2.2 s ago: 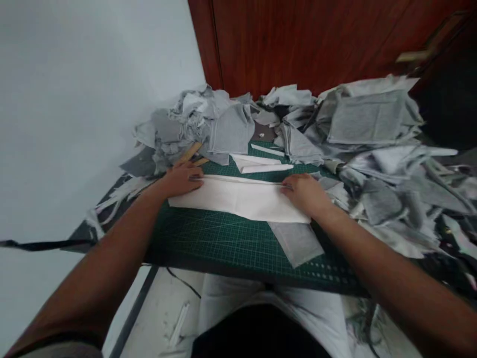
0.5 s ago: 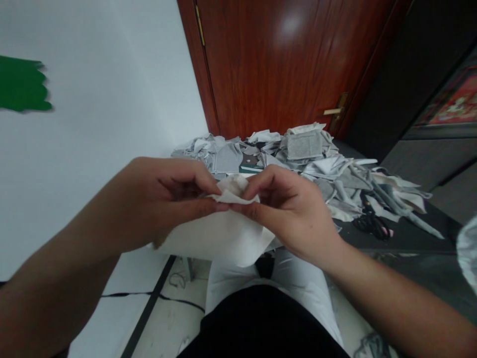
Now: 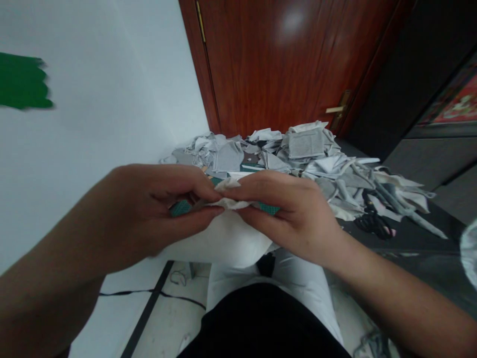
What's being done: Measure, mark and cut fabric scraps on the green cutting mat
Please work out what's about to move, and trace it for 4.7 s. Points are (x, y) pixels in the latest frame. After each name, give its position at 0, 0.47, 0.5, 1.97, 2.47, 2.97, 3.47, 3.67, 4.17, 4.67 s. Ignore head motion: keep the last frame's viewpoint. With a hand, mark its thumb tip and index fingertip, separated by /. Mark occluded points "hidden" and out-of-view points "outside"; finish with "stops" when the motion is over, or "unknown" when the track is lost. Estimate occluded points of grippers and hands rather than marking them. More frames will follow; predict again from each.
long white fabric strip: (224, 237) (218, 247) (218, 247) (220, 237) (219, 231) (194, 186) (219, 219) (216, 219) (217, 216) (211, 214)
left hand: (216, 209)/(209, 207) (216, 222)/(213, 225) (216, 223)/(213, 226) (209, 204)/(221, 198) unknown
right hand: (242, 208)/(220, 201) (235, 225)/(231, 219) (235, 226)/(232, 219) (223, 207)/(233, 199) (219, 203)/(227, 191) (241, 220)/(234, 209) (252, 218)/(251, 219) (251, 218)/(246, 219) (254, 221)/(254, 215) (250, 211)/(248, 208)

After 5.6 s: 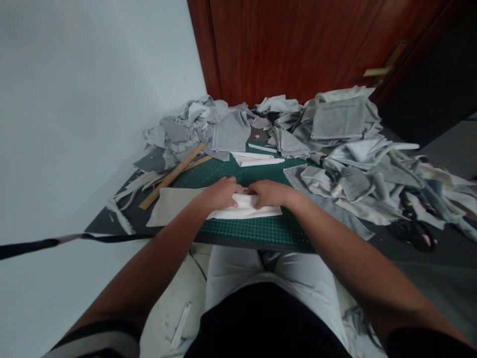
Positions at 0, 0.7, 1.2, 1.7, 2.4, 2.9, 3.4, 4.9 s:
long white fabric strip: (212, 204) (214, 206) (207, 203) (208, 203) (204, 204) (203, 204) (202, 205) (215, 202)
left hand: (234, 206)/(237, 199) (234, 207)/(234, 195) (234, 203)/(241, 196) (237, 214)/(253, 201) (237, 212)/(246, 199) (238, 213)/(246, 202) (237, 212)/(245, 201) (169, 185)/(167, 177)
right hand: (256, 208)/(249, 200) (250, 199)/(250, 194) (258, 188)/(254, 184) (241, 190)/(243, 190) (239, 191)/(241, 190) (238, 188)/(242, 189) (251, 181)/(248, 179) (235, 202)/(238, 184)

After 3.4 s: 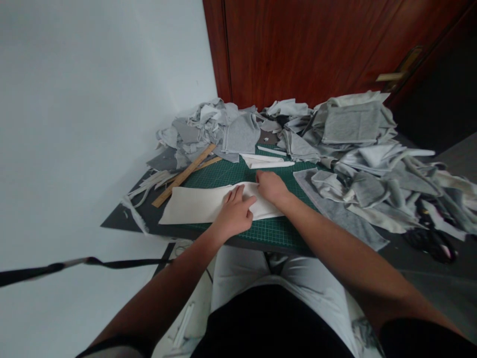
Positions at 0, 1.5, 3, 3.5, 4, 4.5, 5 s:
long white fabric strip: (215, 204) (224, 202) stops
wooden ruler: (185, 174) (186, 173) (261, 193) (258, 203) (256, 216) (258, 207) (258, 207)
small folded white fabric scrap: (265, 162) (265, 162) (265, 162) (265, 162) (265, 162) (265, 160) (272, 146)
left hand: (246, 212)/(254, 201) (181, 184)/(179, 175) (257, 196)/(257, 194) (255, 204)/(266, 191) (255, 183)/(260, 177) (260, 164)/(261, 162) (263, 148)/(264, 142)
right hand: (261, 182)/(258, 180) (245, 202)/(248, 185) (259, 205)/(257, 188) (257, 231)/(255, 201) (260, 249)/(250, 216) (257, 245)/(251, 210) (257, 238)/(253, 204)

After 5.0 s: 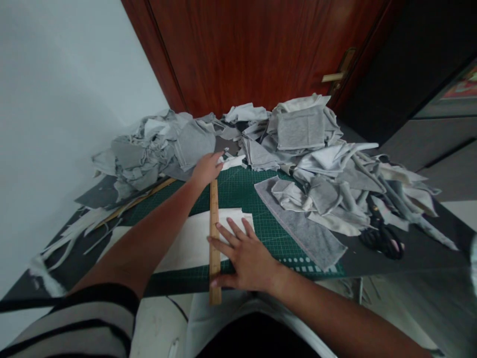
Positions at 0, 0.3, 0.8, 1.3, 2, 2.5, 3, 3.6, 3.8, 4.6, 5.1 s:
pink tailor's chalk: (395, 246) (395, 246) (395, 246) (395, 246) hidden hidden hidden (220, 235) stops
left hand: (221, 164)/(223, 156) (217, 226)/(224, 210) (215, 247)/(221, 221) (215, 245)/(220, 220) (216, 246)/(221, 221) (215, 247)/(222, 221) (215, 249)/(221, 223) (216, 252)/(220, 223) stops
right hand: (210, 291)/(209, 239) (211, 293)/(211, 240) (242, 277)/(238, 239) (292, 255)/(296, 228) (403, 244)/(400, 230) (406, 254)/(397, 245) unknown

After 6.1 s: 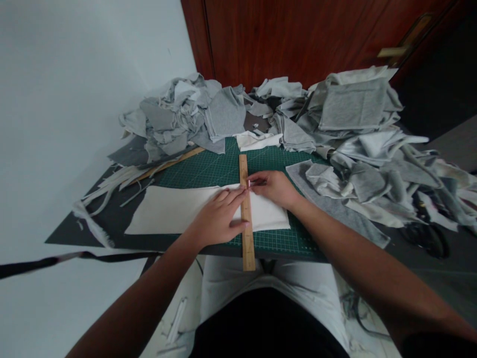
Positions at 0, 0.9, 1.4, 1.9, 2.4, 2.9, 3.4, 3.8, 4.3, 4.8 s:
pink tailor's chalk: (249, 184) (253, 170) (249, 199) (251, 198) (252, 202) (252, 214) (254, 225) (255, 237) (256, 240) (254, 225)
right hand: (252, 189)/(245, 181) (254, 173)/(254, 172) (249, 202)/(248, 202) (250, 205)/(246, 194) (252, 205)/(248, 200) (253, 219)/(248, 209) (253, 232)/(248, 222) (255, 245)/(248, 232) (256, 247)/(250, 236) (253, 232)/(247, 224)

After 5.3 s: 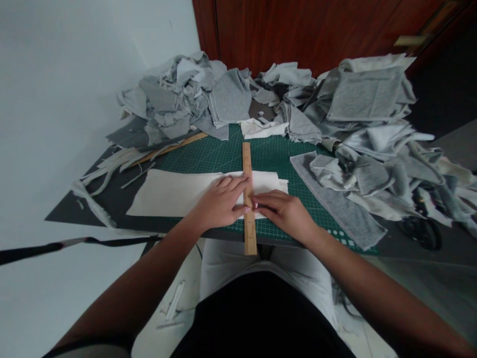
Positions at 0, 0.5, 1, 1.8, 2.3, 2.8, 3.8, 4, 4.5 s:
wooden ruler: (248, 197) (248, 197) (248, 197) (248, 197) (228, 207) (223, 204) stops
pink tailor's chalk: (256, 206) (254, 202) (253, 199) (253, 174) (334, 171) (445, 230) (476, 248) outside outside
black scissors: (420, 227) (420, 227) (420, 227) (420, 227) (420, 227) (420, 227) (460, 237) outside (283, 305)
left hand: (249, 208)/(252, 182) (248, 207)/(252, 182) (248, 208)/(251, 183) (246, 209)/(252, 185) (231, 197)/(239, 184) (220, 184)/(225, 182) (242, 219)/(243, 213) (244, 217)/(245, 214) (243, 215)/(241, 216)
right hand: (255, 212)/(248, 204) (255, 210)/(249, 203) (255, 202)/(247, 197) (255, 176)/(248, 171) (330, 176)/(333, 166) (437, 232)/(439, 228) (458, 235)/(456, 240) (473, 261)/(461, 257) (287, 356)/(275, 342)

